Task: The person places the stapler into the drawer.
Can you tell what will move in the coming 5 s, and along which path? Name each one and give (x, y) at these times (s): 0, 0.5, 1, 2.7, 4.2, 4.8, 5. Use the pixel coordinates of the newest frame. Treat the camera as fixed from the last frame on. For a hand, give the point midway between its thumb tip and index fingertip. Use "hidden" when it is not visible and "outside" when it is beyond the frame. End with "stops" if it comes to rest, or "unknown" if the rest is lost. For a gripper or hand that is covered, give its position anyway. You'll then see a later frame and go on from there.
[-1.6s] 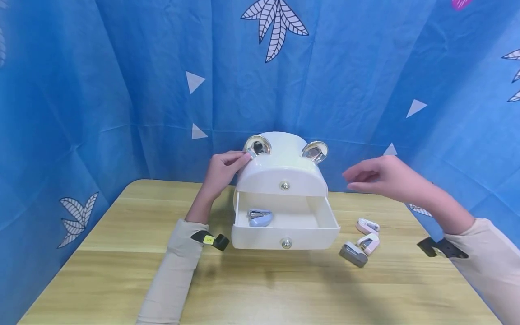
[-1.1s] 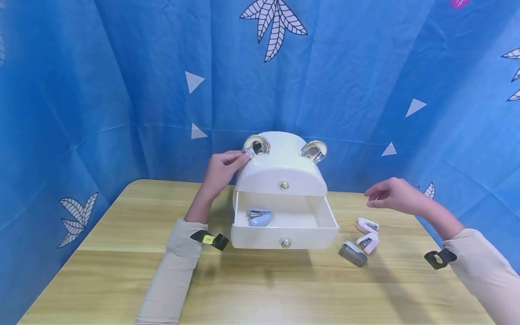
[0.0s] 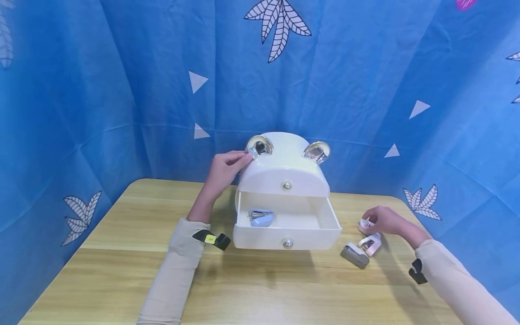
pink and white mini stapler: (367, 226) (365, 225) (361, 220) (315, 208) (297, 220) stops
right hand: (362, 228) (359, 228) (355, 219) (306, 208) (290, 221) (292, 209) (290, 211)

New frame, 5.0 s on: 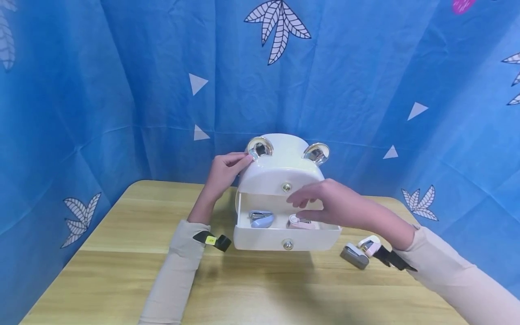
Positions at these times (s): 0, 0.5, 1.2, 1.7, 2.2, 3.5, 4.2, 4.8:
white rectangular drawer with gold knob: (288, 233) (288, 233) (288, 231) (285, 220) (282, 206) stops
right hand: (290, 212) (284, 261) (279, 256) (275, 240) (273, 220) (273, 234) (269, 232) (271, 255)

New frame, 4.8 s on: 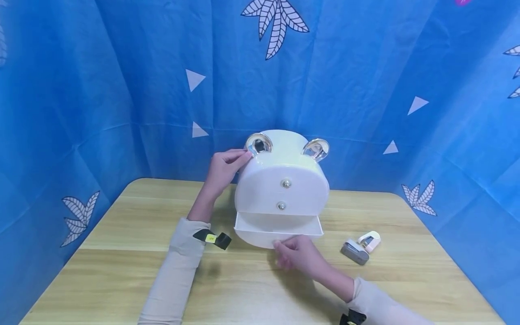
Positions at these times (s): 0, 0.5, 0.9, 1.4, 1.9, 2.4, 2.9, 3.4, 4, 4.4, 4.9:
white curved drawer with gold knob: (278, 231) (281, 243) (282, 248) stops
gray mini stapler: (354, 252) (354, 252) (354, 252) (354, 252) (354, 252) (354, 251) (352, 248) (349, 237) (317, 231) (292, 236) (286, 241)
right hand: (271, 253) (275, 276) (276, 286) (286, 279) (328, 230) (349, 254) (355, 255) (347, 243) (314, 237) (288, 241) (288, 243)

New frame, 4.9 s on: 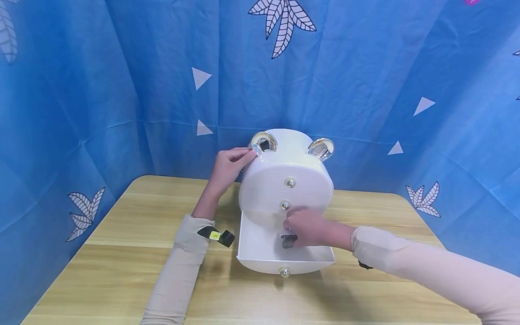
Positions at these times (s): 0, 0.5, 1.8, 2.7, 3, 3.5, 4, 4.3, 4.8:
pink and white mini stapler: (373, 241) (373, 241) (373, 241) (372, 240) (372, 241) (369, 240) (349, 223) (333, 228) (311, 240)
right hand: (292, 241) (295, 239) (363, 239) (366, 246) (366, 245) (359, 243) (339, 226) (320, 230) (303, 247)

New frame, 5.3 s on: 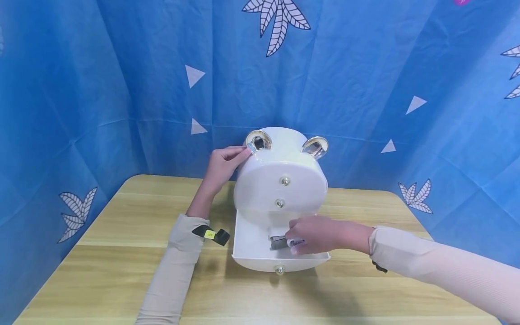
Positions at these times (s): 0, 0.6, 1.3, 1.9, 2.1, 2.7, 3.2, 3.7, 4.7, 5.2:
white curved drawer with gold knob: (280, 249) (280, 249) (280, 249) (280, 249) (280, 249) (280, 249) (280, 248) (280, 244) (277, 226) (276, 221)
pink and white mini stapler: (296, 244) (290, 244) (282, 235) (288, 229) (288, 229) (288, 229) (288, 229) (288, 229) (288, 229) hidden
right hand: (291, 253) (290, 249) (280, 237) (274, 234) (267, 243) (281, 296) (273, 282) (271, 275) (270, 242) (269, 234)

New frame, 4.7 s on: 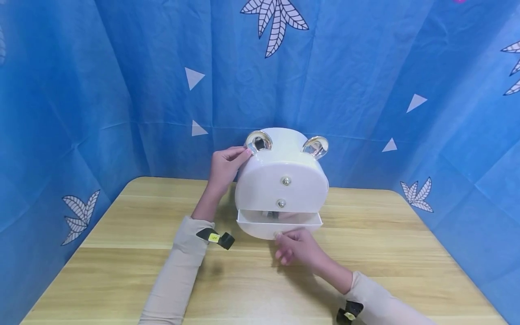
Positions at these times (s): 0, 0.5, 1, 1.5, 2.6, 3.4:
left hand: (247, 150) (247, 150) (247, 151) (246, 150) (246, 152) (251, 198)
right hand: (271, 243) (271, 234) (269, 231) (269, 230) (269, 230) (292, 225)

